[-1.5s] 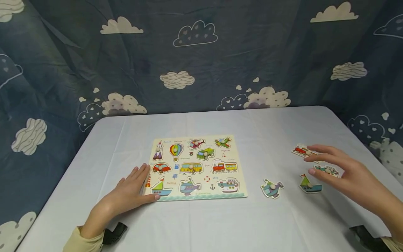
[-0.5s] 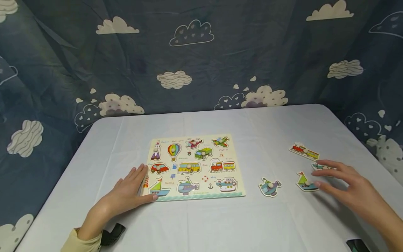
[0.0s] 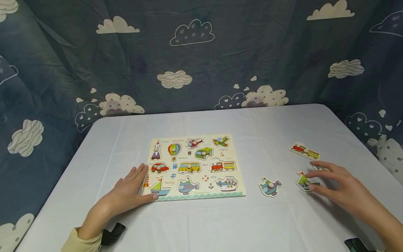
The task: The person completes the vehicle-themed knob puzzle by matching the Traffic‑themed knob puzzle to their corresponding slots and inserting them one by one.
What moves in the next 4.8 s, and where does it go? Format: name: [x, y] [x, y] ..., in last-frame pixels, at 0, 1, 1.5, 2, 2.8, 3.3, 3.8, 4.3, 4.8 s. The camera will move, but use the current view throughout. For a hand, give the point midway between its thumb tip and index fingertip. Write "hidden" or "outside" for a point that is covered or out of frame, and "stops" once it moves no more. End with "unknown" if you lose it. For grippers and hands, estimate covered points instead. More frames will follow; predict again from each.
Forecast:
sailboat puzzle piece: [305, 183] [305, 184] [297, 181] [276, 174] [233, 169] [216, 167] [200, 170] [187, 173] [175, 176]
right hand: [311, 183] [311, 186] [301, 181] [281, 175] [241, 170] [223, 167] [208, 169] [195, 172] [182, 175]

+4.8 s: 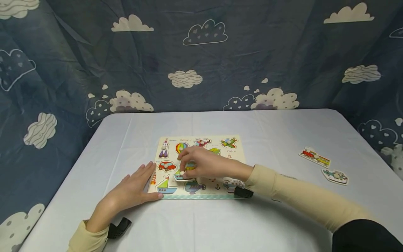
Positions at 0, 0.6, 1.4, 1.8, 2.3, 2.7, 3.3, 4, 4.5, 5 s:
sailboat puzzle piece: [182, 175] [169, 180] [164, 187] stops
right hand: [189, 175] [176, 180] [172, 188] [172, 187] [176, 176] [187, 166] [211, 162] [238, 160] [263, 157] [289, 153]

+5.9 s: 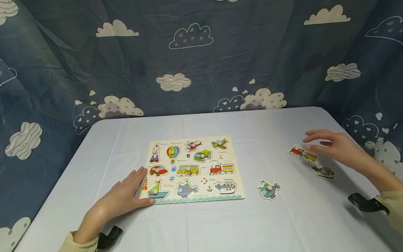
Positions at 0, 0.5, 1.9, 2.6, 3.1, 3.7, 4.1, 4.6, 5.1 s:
red and yellow train puzzle piece: [303, 155] [303, 155] [297, 152] [270, 153] [252, 156] [232, 163] [222, 168] stops
right hand: [309, 144] [310, 150] [302, 152] [275, 154] [258, 158] [239, 164] [229, 168] [227, 169] [230, 166]

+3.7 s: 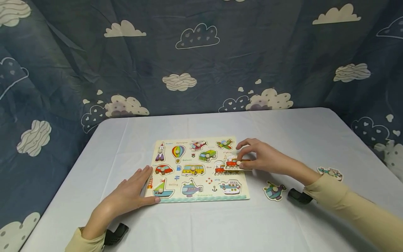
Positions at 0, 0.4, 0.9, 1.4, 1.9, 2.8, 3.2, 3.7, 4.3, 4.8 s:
red and yellow train puzzle piece: [238, 163] [228, 168] stops
blue submarine puzzle piece: [274, 191] [274, 191] [274, 191] [274, 191] [274, 191] [274, 191] [274, 191] [274, 191] [270, 189] [259, 185]
right hand: [244, 165] [234, 168] [232, 170] [236, 166] [254, 163] [281, 185] [280, 190] [280, 191] [276, 189] [266, 184]

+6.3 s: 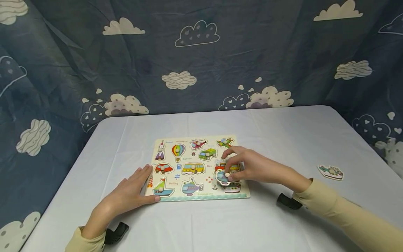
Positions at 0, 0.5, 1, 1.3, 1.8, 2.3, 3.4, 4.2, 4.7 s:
blue submarine puzzle piece: [225, 177] [212, 180] [199, 184] [194, 184] [190, 187] stops
right hand: [232, 177] [219, 180] [207, 183] [202, 184] [197, 187] [197, 186] [238, 166] [283, 160] [314, 154]

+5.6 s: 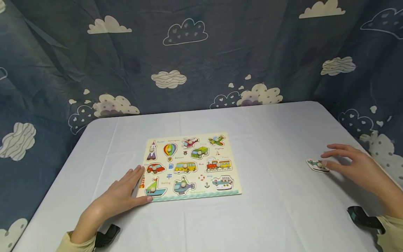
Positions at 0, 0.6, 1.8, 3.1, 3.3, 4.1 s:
cruise ship puzzle piece: [318, 165] [317, 165] [300, 160] [250, 170] [242, 172] [222, 183]
right hand: [326, 159] [321, 163] [306, 160] [256, 172] [249, 174] [229, 183]

